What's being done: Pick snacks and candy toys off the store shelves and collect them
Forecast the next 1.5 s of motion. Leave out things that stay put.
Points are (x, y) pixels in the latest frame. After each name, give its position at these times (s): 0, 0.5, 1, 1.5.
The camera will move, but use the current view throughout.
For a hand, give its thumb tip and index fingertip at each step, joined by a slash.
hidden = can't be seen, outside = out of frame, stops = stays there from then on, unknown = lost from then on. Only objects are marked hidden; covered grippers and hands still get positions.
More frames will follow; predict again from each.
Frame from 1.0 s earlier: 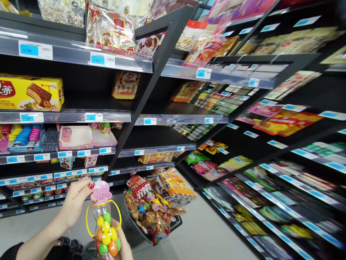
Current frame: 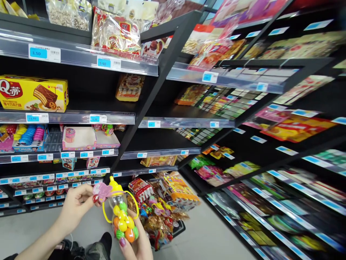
candy bottle with yellow handles: (122, 214) (121, 206) (113, 200) (112, 197)
left hand: (97, 197)/(98, 200) (99, 203)/(102, 208) (104, 211)/(108, 221) (103, 207)/(105, 223)
right hand: (119, 232)/(124, 210) (121, 219)/(120, 206) (108, 212)/(116, 210) (109, 209)/(112, 203)

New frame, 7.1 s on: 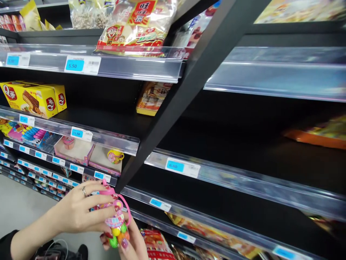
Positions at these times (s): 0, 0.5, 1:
candy bottle with pink handles: (115, 220) (105, 226) (111, 223)
left hand: (107, 230)/(115, 211) (89, 180)/(85, 194) (84, 190)/(83, 202)

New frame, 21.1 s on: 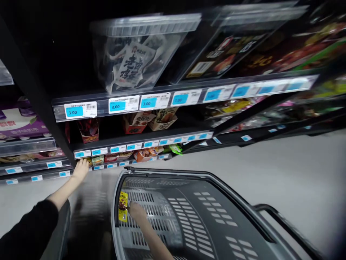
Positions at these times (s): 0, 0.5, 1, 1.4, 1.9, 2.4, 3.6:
stack of yellow duck heart snack packets: hidden hidden (89, 195) outside outside outside outside
right hand: (126, 203)/(128, 204) (131, 250)/(124, 244) unknown

